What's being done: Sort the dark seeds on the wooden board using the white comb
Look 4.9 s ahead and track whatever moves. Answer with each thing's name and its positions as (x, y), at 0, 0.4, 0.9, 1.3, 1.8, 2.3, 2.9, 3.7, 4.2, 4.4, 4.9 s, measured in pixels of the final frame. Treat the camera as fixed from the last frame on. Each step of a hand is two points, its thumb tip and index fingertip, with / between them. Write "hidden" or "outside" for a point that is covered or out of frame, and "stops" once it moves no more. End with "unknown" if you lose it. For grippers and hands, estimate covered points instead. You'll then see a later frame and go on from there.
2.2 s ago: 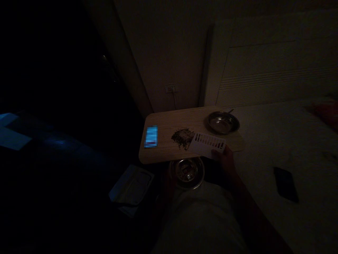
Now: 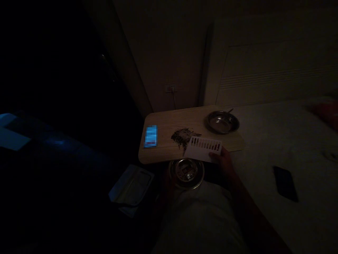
white slotted plastic comb: (202, 149) (207, 145) (205, 145) (204, 145) (204, 147) (203, 147) (202, 147) (200, 148) (206, 140) stops
right hand: (210, 153)/(211, 147) (212, 150)/(215, 146) (210, 150)/(213, 145) (209, 150)/(213, 146) (210, 151)/(213, 146) (210, 152)/(213, 147) (208, 151)/(211, 146) (207, 153)/(209, 147) (211, 146)/(214, 141) stops

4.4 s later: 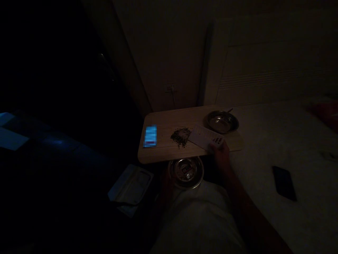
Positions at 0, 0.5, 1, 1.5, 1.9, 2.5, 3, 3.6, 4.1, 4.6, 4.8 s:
white slotted plastic comb: (206, 138) (205, 139) (205, 140) (205, 142) (205, 143) (203, 145) (201, 146) (207, 144) (210, 138) (207, 140) (207, 142)
right hand: (211, 143)/(214, 139) (210, 145)/(213, 140) (210, 146)/(213, 142) (210, 147)/(213, 143) (211, 148)/(214, 144) (209, 149)/(212, 145) (208, 151)/(210, 146) (212, 149)/(216, 144) (214, 143)/(217, 139) (212, 145)/(215, 140) (212, 146)/(216, 142)

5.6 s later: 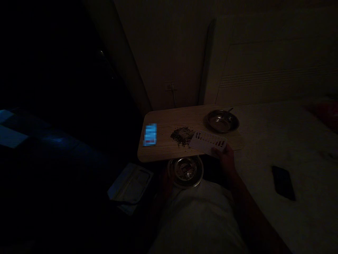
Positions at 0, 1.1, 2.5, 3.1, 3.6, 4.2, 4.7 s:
white slotted plastic comb: (208, 143) (204, 146) (204, 137) (201, 134) (199, 134) (195, 135) (194, 136)
right hand: (213, 148)/(216, 144) (210, 151)/(212, 146) (209, 142)/(212, 138) (207, 138)/(209, 134) (206, 137)/(206, 135) (202, 139)/(203, 136) (201, 139)/(201, 136)

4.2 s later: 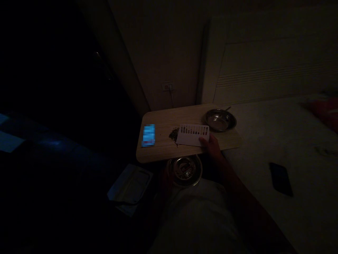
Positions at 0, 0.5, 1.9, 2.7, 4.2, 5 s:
white slotted plastic comb: (193, 135) (192, 136) (193, 141) (191, 142) (194, 138) (199, 133)

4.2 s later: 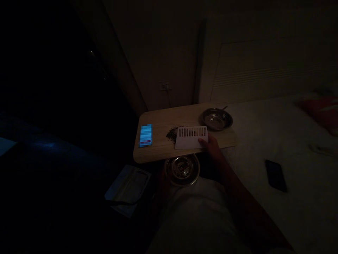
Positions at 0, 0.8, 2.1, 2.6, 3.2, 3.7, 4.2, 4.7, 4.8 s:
white slotted plastic comb: (192, 138) (196, 133) (197, 133) (195, 135) (195, 137) stops

